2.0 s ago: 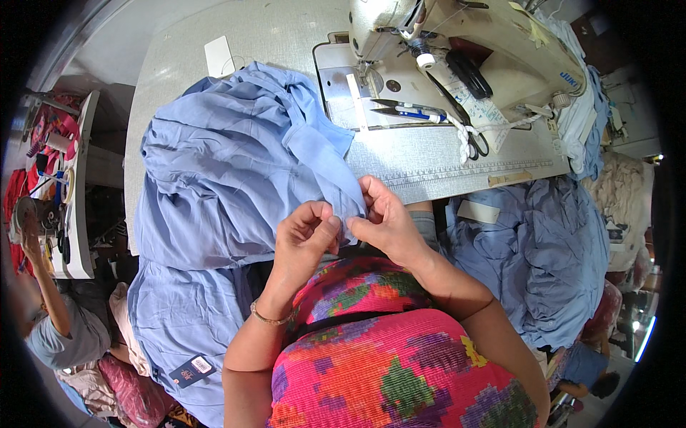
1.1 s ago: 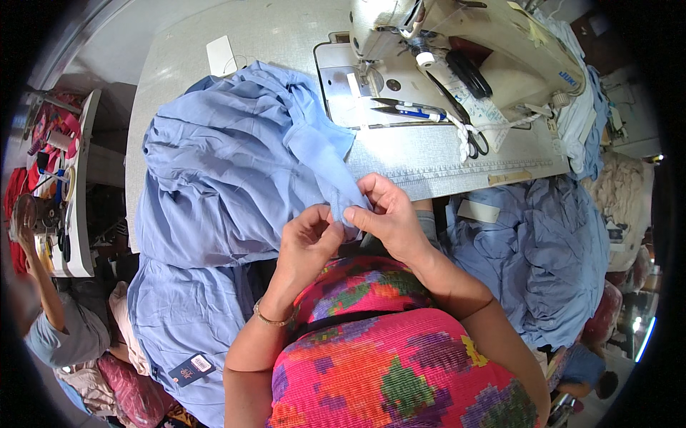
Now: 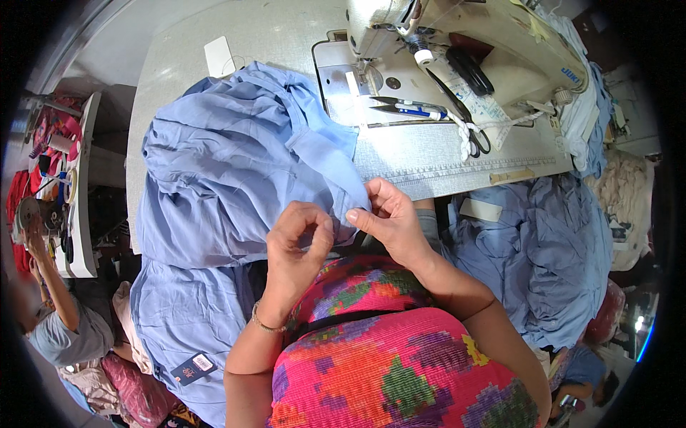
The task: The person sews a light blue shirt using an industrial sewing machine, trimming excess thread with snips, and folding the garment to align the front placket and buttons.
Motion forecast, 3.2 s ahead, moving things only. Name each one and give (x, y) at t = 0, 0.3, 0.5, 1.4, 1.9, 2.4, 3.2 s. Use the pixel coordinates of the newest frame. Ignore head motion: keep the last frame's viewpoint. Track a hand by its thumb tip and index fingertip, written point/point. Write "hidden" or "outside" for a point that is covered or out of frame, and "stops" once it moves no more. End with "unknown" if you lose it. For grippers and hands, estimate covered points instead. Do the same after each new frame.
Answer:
left hand: (327, 224)/(325, 223) (333, 225)/(331, 221) (333, 225)/(331, 221) (334, 208)/(333, 211) (315, 204)/(315, 208) (321, 219)/(309, 211) (290, 121)/(273, 108)
right hand: (349, 214)/(352, 200) (348, 217)/(353, 205) (346, 222)/(354, 212) (357, 224)/(344, 206) (359, 217)/(349, 206) (341, 202)/(328, 168) (301, 99)/(302, 97)

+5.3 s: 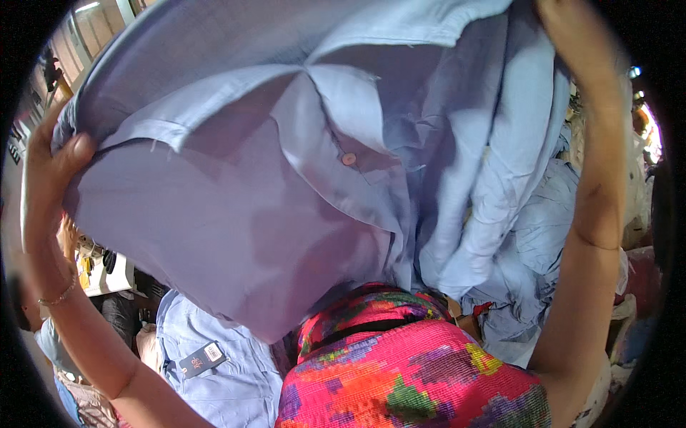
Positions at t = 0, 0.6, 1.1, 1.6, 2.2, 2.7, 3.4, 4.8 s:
light blue button shirt: (322, 160) (321, 202) (320, 190) (316, 190) (318, 194) (315, 196) (314, 192) (317, 197)
left hand: (97, 149)/(89, 114) (226, 156)/(219, 157) (250, 162)/(243, 162) (296, 184)/(294, 178) (303, 179)/(299, 178) (303, 178)/(299, 176) (338, 230)/(330, 204) (263, 233)/(266, 235)

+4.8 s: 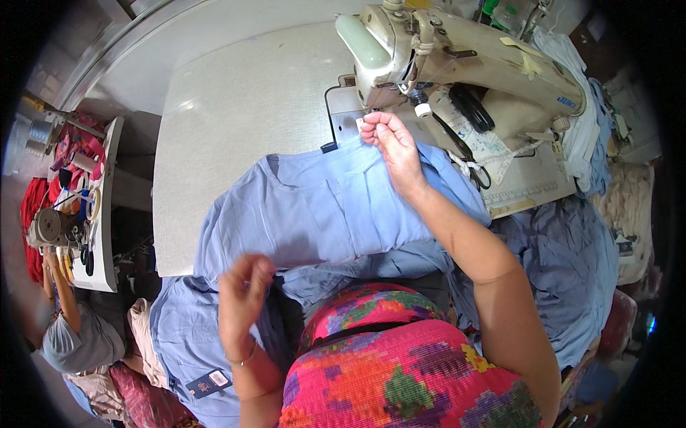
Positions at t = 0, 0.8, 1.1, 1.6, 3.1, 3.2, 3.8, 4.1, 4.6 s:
light blue button shirt: (338, 212) (325, 215) (320, 215) (325, 215) (332, 217) stops
left hand: (264, 264)/(267, 262) (286, 277)/(283, 269) (268, 200)/(268, 178) (222, 195)/(223, 182) (265, 283)/(256, 272) (267, 285)/(260, 273) (258, 291)/(258, 267) (254, 289)/(252, 265) (248, 287)/(249, 264)
right hand: (380, 124)/(365, 119) (335, 193)/(328, 182) (325, 216)/(317, 209) (348, 155)/(337, 151) (372, 134)/(354, 135) (375, 135)/(357, 135) (425, 280)/(422, 281) (431, 255)/(445, 237) (449, 224)/(456, 219)

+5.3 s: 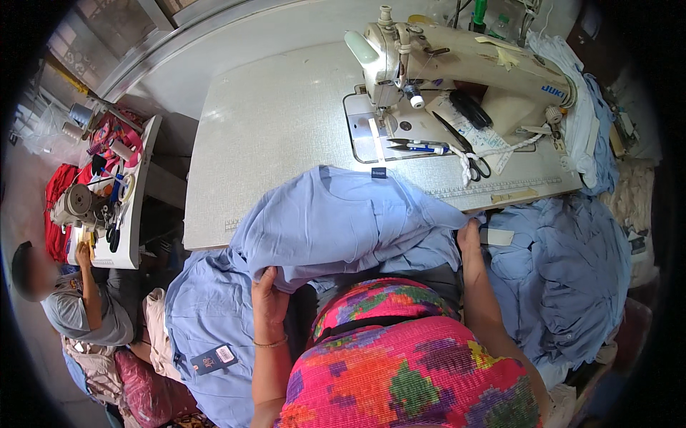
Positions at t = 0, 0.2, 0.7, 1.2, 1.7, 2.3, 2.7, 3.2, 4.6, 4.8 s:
light blue button shirt: (343, 227) (341, 232) (392, 283) (390, 254) (192, 273) (200, 376) (214, 371) (201, 328) stops
light blue button shirt: (555, 270) (555, 270) (555, 270) (555, 270) (555, 270) (555, 270) (555, 270) (555, 270) (574, 275) (573, 273)
left hand: (268, 270)/(265, 250) (266, 273)/(265, 252) (170, 293)/(183, 264) (154, 298)/(153, 261) unknown
right hand: (468, 210)/(463, 202) (475, 203)/(459, 191) (510, 262)/(500, 242) (535, 234)/(506, 203) (201, 59)/(178, 64) (211, 280)/(205, 279) (242, 251)/(238, 254) (246, 299)/(229, 292) (515, 305)/(513, 304) (489, 302)/(489, 300)

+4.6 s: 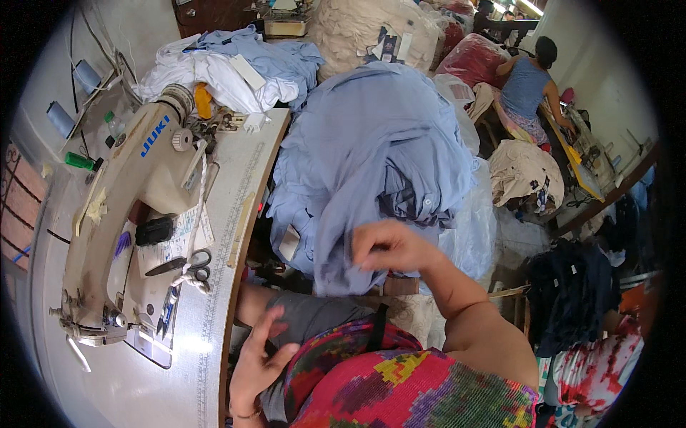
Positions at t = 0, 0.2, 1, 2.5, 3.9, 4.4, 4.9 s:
light blue button shirt: (370, 166) (364, 172) (318, 251) (326, 124) (119, 416) (181, 415) (178, 424)
left hand: (298, 349)/(277, 311) (336, 306)/(308, 258) (245, 413)/(203, 388) (176, 161)/(164, 124) unknown
right hand: (362, 268)/(361, 265) (336, 308)/(334, 304) (334, 345)/(312, 344) (508, 27)/(496, 7) unknown

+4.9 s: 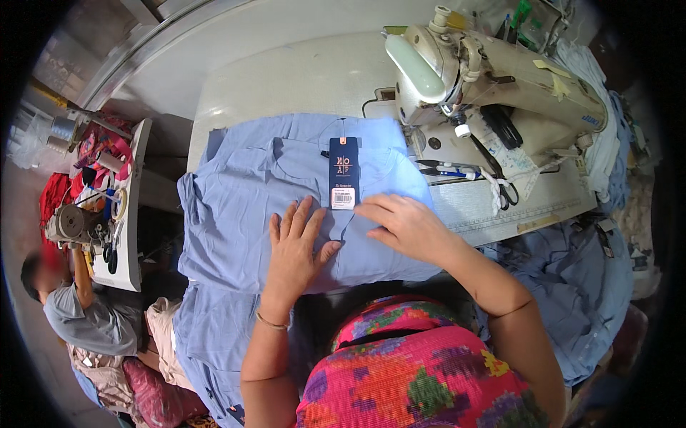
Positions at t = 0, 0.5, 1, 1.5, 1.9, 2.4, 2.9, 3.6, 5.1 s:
navy and white hang tag: (343, 173) (341, 163) (323, 117) (352, 109) stops
left hand: (335, 245)/(320, 211) (342, 261)/(324, 230) (343, 263)/(325, 232) (310, 211)/(308, 195) (307, 205)/(306, 196) (324, 198)/(321, 193) (324, 200)/(321, 192) (295, 265)/(292, 258) (325, 231)/(320, 206)
right hand: (374, 231)/(363, 211) (352, 193)/(326, 176) (345, 145)/(343, 143) (352, 210)/(354, 199) (344, 200)/(344, 193) (342, 196)/(336, 180) (341, 197)/(334, 178) (342, 196)/(332, 180) (340, 196)/(329, 183)

